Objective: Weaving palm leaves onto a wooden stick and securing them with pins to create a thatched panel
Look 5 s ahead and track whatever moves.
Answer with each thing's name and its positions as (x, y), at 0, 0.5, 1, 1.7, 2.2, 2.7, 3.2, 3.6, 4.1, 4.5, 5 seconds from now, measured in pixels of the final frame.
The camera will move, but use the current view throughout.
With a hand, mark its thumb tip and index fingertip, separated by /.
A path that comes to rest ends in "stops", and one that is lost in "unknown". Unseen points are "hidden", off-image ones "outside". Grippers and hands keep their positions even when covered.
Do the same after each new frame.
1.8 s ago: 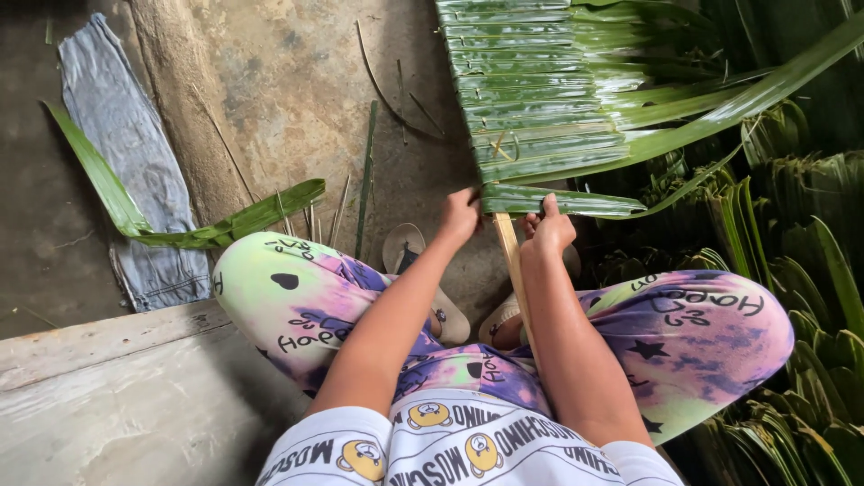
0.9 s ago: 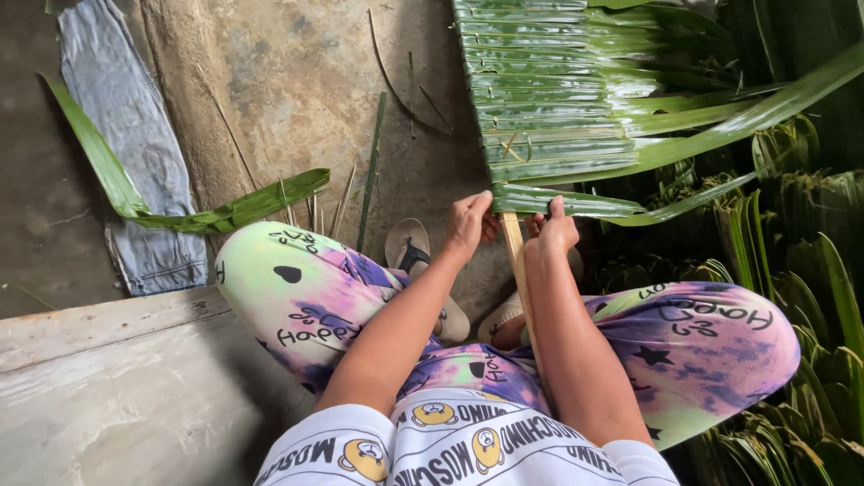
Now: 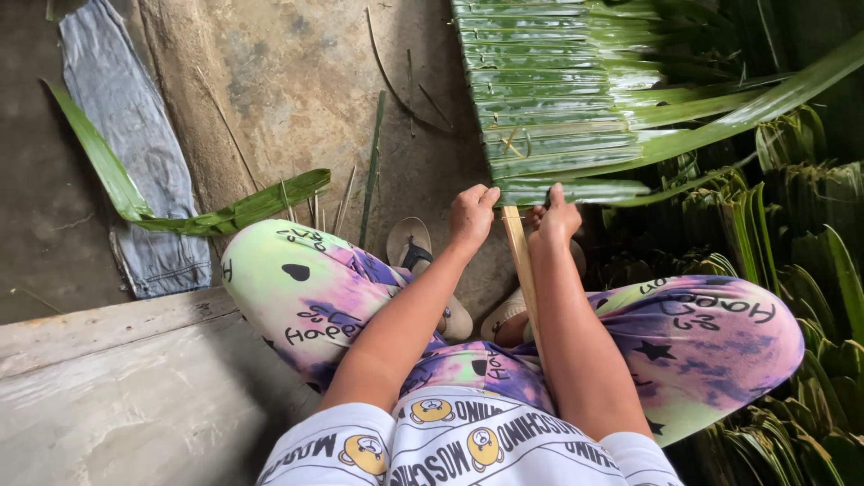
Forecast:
long palm leaf: (576, 192) (574, 185) (582, 186) (577, 195) (569, 193) (575, 175) stops
left hand: (494, 191)/(495, 201) (486, 188)/(494, 194) (503, 196)/(502, 190) (487, 186)/(484, 177) (494, 187)/(498, 199) (496, 182)/(500, 192) (503, 171)/(500, 185) (512, 171)/(504, 176) (505, 167)/(494, 164) (513, 137)/(504, 133) (499, 145)/(493, 144)
right hand: (555, 187)/(553, 199) (558, 183)/(555, 192) (565, 184)/(559, 193) (562, 195)/(556, 200) (552, 191)/(547, 200) (559, 169)/(555, 187) (558, 167)/(562, 182) (558, 163)/(568, 181) (523, 165)/(531, 183) stops

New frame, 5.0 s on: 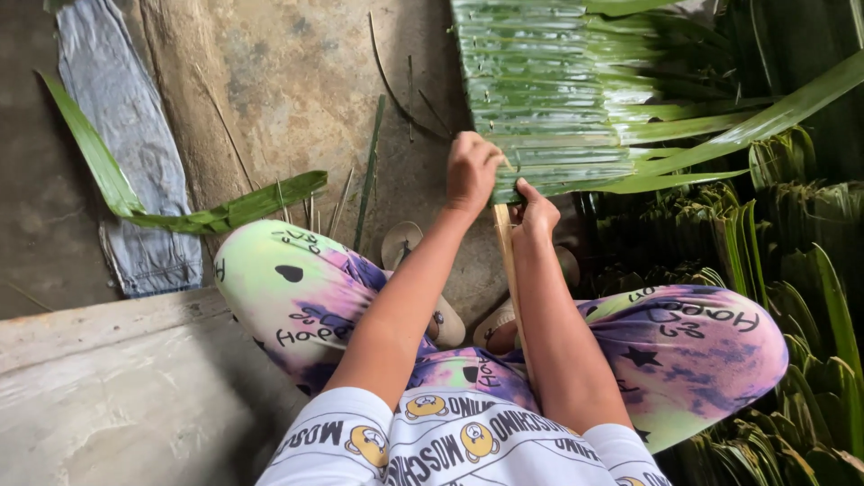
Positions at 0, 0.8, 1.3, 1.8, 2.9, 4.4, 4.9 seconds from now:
thin stitching strip: (505, 159) (495, 161) (501, 162) (500, 164) (502, 205) hidden (583, 185)
left hand: (497, 160)/(491, 158) (471, 197)/(475, 192) (490, 200)/(492, 199) (493, 193)/(501, 191) (548, 224)/(546, 244) (574, 160)/(559, 166) unknown
right hand: (517, 180)/(523, 196) (514, 180)/(520, 194) (515, 179)/(521, 195) (516, 182)/(522, 197) (518, 182)/(525, 195) outside outside

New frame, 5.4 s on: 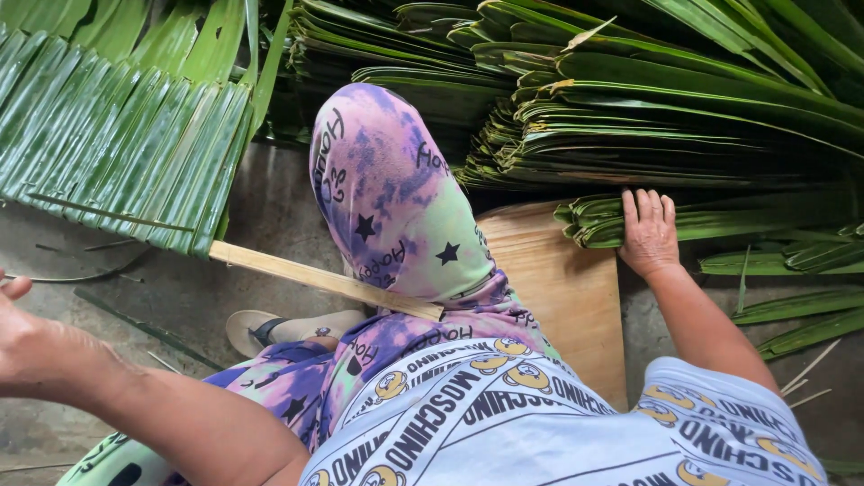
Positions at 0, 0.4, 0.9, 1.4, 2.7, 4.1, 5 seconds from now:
bundle of palm leaves: (709, 219) (700, 218) (649, 56) (623, 21) (576, 19) outside outside
left hand: (4, 297)/(18, 284) outside/(0, 280) outside outside (28, 299)/(12, 288) (94, 312)/(93, 331) (130, 291)/(120, 306)
right hand: (626, 237)/(627, 189) (626, 217)/(622, 192) (637, 42)/(611, 17) (491, 37)/outside (522, 17)/outside (104, 250)/(8, 223) (154, 148)/(169, 119)

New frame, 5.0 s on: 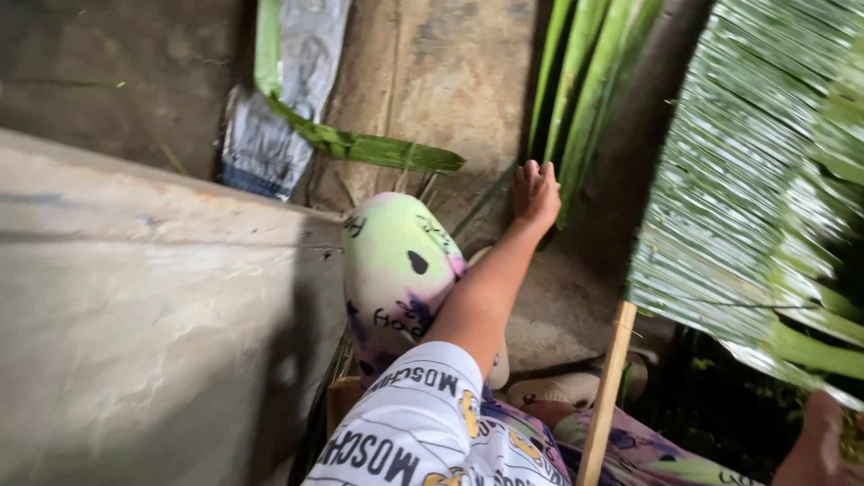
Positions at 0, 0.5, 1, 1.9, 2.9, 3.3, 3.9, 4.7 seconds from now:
bundle of palm leaves: (583, 81) (582, 112) stops
long palm leaf: hidden hidden (603, 85) (662, 316) (608, 310) (608, 312) (611, 310) (658, 340)
left hand: (560, 184)/(548, 175) (568, 207)/(571, 201) (599, 175)/(598, 177) (652, 339)/(658, 295) (597, 309)/(593, 297) (597, 314)/(593, 300) (602, 319)/(576, 284) (610, 308)/(594, 296)
right hand: (822, 393)/(854, 415) (774, 398)/(855, 390) (655, 386)/(678, 367) (749, 382)/(740, 381) (637, 304)/(634, 317) (634, 308)/(631, 320) (632, 308)/(628, 318) (646, 322)/(624, 334)

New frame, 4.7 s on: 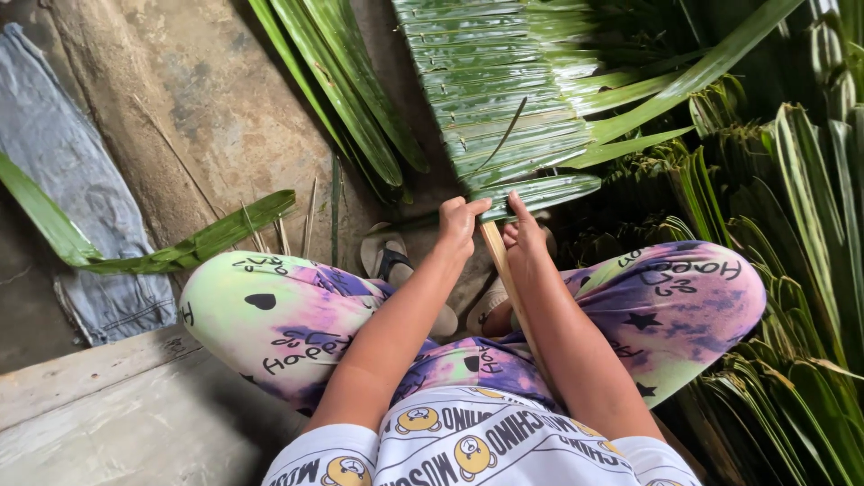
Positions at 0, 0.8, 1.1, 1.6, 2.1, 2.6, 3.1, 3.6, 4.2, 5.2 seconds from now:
long palm leaf: (533, 196) (588, 171) (585, 171) (596, 159) (599, 168) (587, 197) (581, 173) (575, 159) (579, 156) (571, 158)
thin stitching strip: (506, 134) (506, 134) (506, 134) (506, 134) (506, 134) (506, 134) (506, 134) (506, 134) (506, 134) (463, 140)
left hand: (488, 201)/(473, 202) (484, 268)/(468, 261) (478, 259)/(475, 244) (459, 173)/(457, 167) (463, 151)/(461, 153) (464, 200)/(468, 213) (461, 193)/(466, 203) (456, 192)/(460, 202) (460, 184)/(461, 192) (446, 122)/(441, 120)
right hand: (509, 190)/(510, 211) (525, 171)/(535, 186) (526, 175)/(536, 188) (548, 159)/(555, 179) (555, 168)/(556, 181) (545, 194)/(548, 207) (542, 171)/(544, 187) (536, 158)/(537, 176) (495, 156)/(500, 176) (474, 163)/(482, 177)

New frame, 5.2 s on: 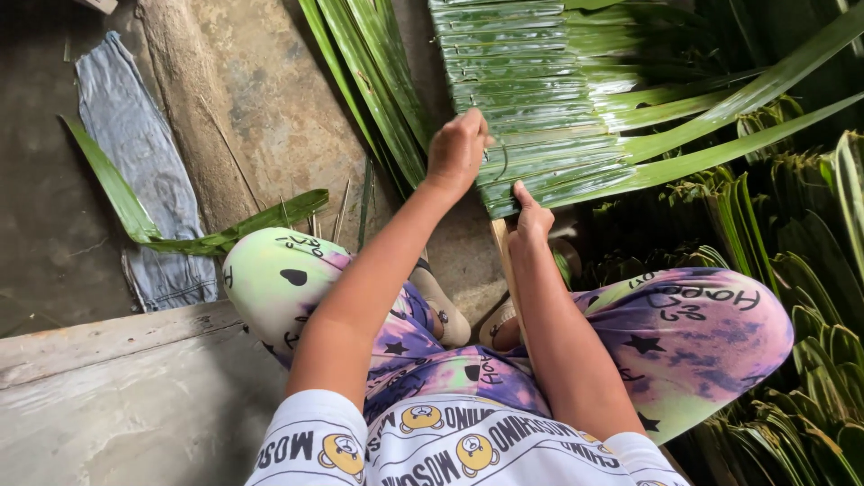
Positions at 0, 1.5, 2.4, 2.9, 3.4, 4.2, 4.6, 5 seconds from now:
thatched palm panel on wooden stick: (532, 103) (530, 108) (520, 95) (521, 80) (507, 71) (504, 79) stops
long palm leaf: (618, 181) (614, 182) (617, 193) (615, 201) (602, 190) (601, 177) (604, 186) (604, 186)
thin stitching strip: (504, 157) (505, 196) (504, 195) (533, 191) (494, 187) stops
left hand: (487, 138)/(482, 136) (502, 194)/(494, 190) (505, 198)/(486, 187) (509, 186)/(495, 180) (493, 178)/(486, 175) (436, 206)/(414, 193) (422, 206)/(410, 198) (409, 193)/(402, 196)
right hand: (514, 180)/(522, 194) (517, 182)/(523, 196) (520, 186)/(523, 196) (523, 184)/(527, 187) (511, 169)/(507, 181) (587, 180)/(589, 199) (627, 182)/(635, 191) (602, 167)/(608, 157)

